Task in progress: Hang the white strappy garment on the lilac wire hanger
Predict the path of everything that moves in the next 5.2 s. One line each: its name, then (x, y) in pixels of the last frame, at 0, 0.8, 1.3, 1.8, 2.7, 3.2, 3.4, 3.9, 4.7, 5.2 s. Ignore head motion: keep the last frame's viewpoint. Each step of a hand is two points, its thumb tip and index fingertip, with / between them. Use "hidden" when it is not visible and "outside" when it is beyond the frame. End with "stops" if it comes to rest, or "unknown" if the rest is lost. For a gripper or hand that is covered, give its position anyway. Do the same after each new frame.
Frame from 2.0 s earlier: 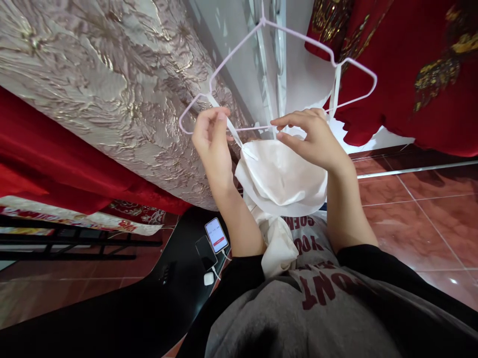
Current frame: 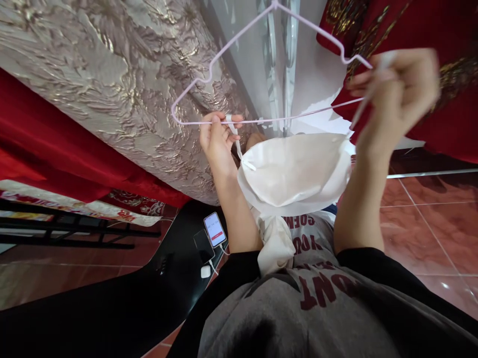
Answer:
white strappy garment: (290, 182) (282, 180) (283, 181) (283, 181) (289, 180) (285, 184) (283, 184) (283, 183) (277, 184) (283, 184)
lilac wire hanger: (275, 75) (291, 77) (285, 78) (286, 78) (285, 76) (284, 76) (286, 74) (286, 75) (282, 76) (268, 75)
left hand: (216, 115)/(222, 118) (186, 126)/(167, 111) (183, 101)/(191, 75) (191, 91)/(203, 91) (201, 126)/(192, 124) (205, 125)/(195, 124) (204, 125)/(196, 125) (216, 114)/(218, 110) (183, 121)/(180, 111) (215, 109)/(217, 120)
right hand: (375, 79)/(352, 76) (316, 105)/(309, 94) (308, 108)/(300, 102) (306, 112)/(303, 108) (369, 83)/(382, 64) (371, 75)/(376, 45) (300, 113)/(294, 110) (282, 129)/(275, 126) (282, 128)/(276, 125) (305, 117)/(303, 96)

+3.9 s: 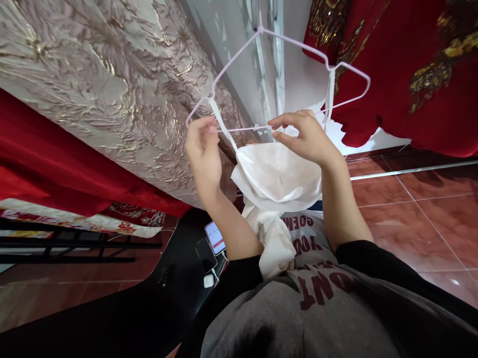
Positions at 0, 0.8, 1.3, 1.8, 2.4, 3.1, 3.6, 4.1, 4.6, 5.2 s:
lilac wire hanger: (273, 86) (269, 87) (256, 87) (259, 85) (257, 86) (276, 84) (275, 83) (279, 86) (277, 88) (274, 87)
left hand: (210, 124)/(211, 121) (179, 133)/(176, 124) (208, 121)/(211, 130) (206, 126)/(212, 131) (207, 125)/(214, 133) (224, 127)/(228, 133) (231, 135)/(235, 131) (203, 115)/(178, 98) (184, 121)/(203, 132) (191, 130)/(211, 138)
right hand: (273, 135)/(267, 132) (273, 133)/(268, 131) (293, 123)/(290, 104) (315, 107)/(316, 93) (337, 75)/(330, 42) (294, 105)/(284, 92) (276, 120)/(271, 114) (284, 113)/(277, 112) (282, 117)/(273, 117) (371, 84)/(375, 73)

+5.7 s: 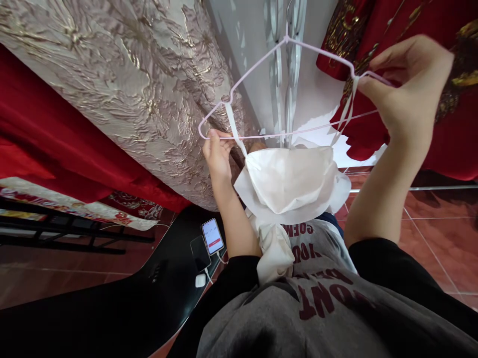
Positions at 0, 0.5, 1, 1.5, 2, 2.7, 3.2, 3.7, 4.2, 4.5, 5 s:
left hand: (210, 125)/(225, 139) (230, 135)/(245, 146) (176, 119)/(197, 101) (233, 122)/(241, 131) (236, 125)/(244, 134) (246, 131)/(251, 138) (204, 124)/(198, 114) (210, 105)/(220, 112) (216, 127)/(229, 136) (211, 124)/(227, 137) (215, 123)/(229, 137)
right hand: (358, 77)/(368, 70) (283, 139)/(278, 137) (288, 147)/(278, 140) (320, 117)/(318, 105) (347, 89)/(340, 82) (305, 115)/(307, 98) (296, 132)/(294, 133) (302, 129)/(299, 127) (342, 118)/(354, 104) (362, 117)/(375, 99) (351, 108)/(346, 84)

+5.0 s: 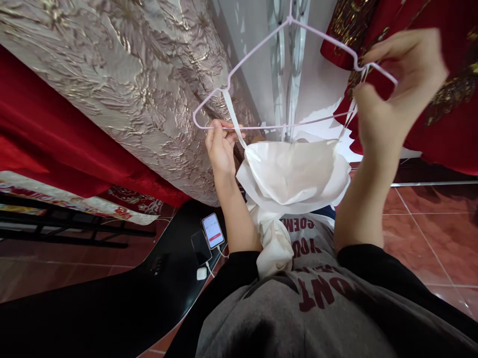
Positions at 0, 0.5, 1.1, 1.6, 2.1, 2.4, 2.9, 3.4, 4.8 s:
lilac wire hanger: (293, 82) (288, 83) (289, 82) (284, 80) (283, 79) (285, 82) (281, 83) (295, 85) (293, 83)
left hand: (213, 114)/(228, 129) (231, 118)/(245, 126) (217, 114)/(227, 116) (224, 116)/(232, 127) (226, 115)/(235, 129) (226, 115)/(235, 129) (221, 128)/(221, 117) (219, 110)/(213, 98) (191, 119)/(211, 129)
right hand: (359, 97)/(356, 70) (294, 127)/(288, 129) (290, 133)/(286, 129) (342, 117)/(336, 107) unknown

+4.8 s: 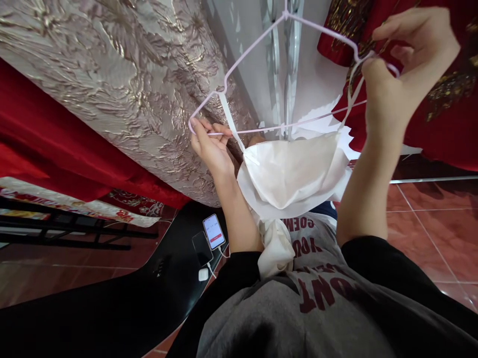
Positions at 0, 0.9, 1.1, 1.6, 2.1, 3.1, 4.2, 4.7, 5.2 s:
white strappy garment: (288, 185) (285, 186) (280, 183) (279, 186) (282, 186) (283, 185) (278, 186) (284, 185) (287, 186)
lilac wire hanger: (290, 82) (285, 83) (284, 82) (286, 81) (271, 79) (282, 80) (296, 81) (294, 82) (291, 81)
left hand: (188, 120)/(208, 130) (213, 110)/(233, 125) (178, 107)/(190, 89) (208, 120)/(206, 115) (201, 120)/(217, 116) (223, 118)/(229, 126) (200, 127)/(200, 120) (223, 82)/(223, 99) (212, 116)/(229, 131)
right hand: (342, 64)/(335, 47) (289, 125)/(284, 128) (288, 126)/(283, 129) (300, 117)/(297, 115) (330, 114)/(330, 99) (359, 72)/(375, 26) (305, 115)/(298, 117) (309, 124)/(301, 127) (303, 126)/(295, 120)

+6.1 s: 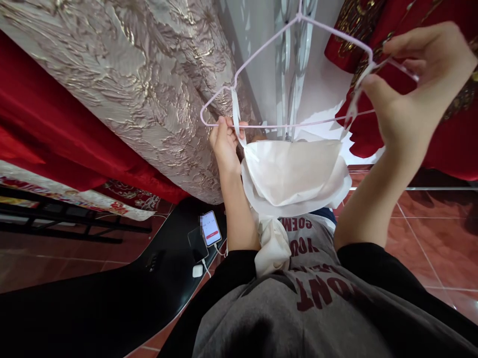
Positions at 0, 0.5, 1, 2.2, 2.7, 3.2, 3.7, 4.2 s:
white strappy garment: (291, 184) (291, 185) (287, 185) (282, 186) (286, 185) (290, 183) (294, 182) (282, 185)
lilac wire hanger: (302, 80) (299, 82) (302, 83) (296, 83) (288, 80) (289, 79) (294, 80) (300, 84)
left hand: (211, 105)/(231, 127) (220, 109)/(231, 128) (229, 114)/(240, 125) (234, 112)/(237, 115) (221, 112)/(232, 119) (221, 109)/(231, 121) (229, 111)/(228, 114) (190, 135)/(190, 124)
right hand: (367, 77)/(372, 56) (366, 94)/(385, 61) (324, 113)/(322, 93) (295, 136)/(289, 129) (342, 109)/(340, 103) (410, 93)/(441, 51) (444, 96)/(457, 74) (315, 119)/(312, 121)

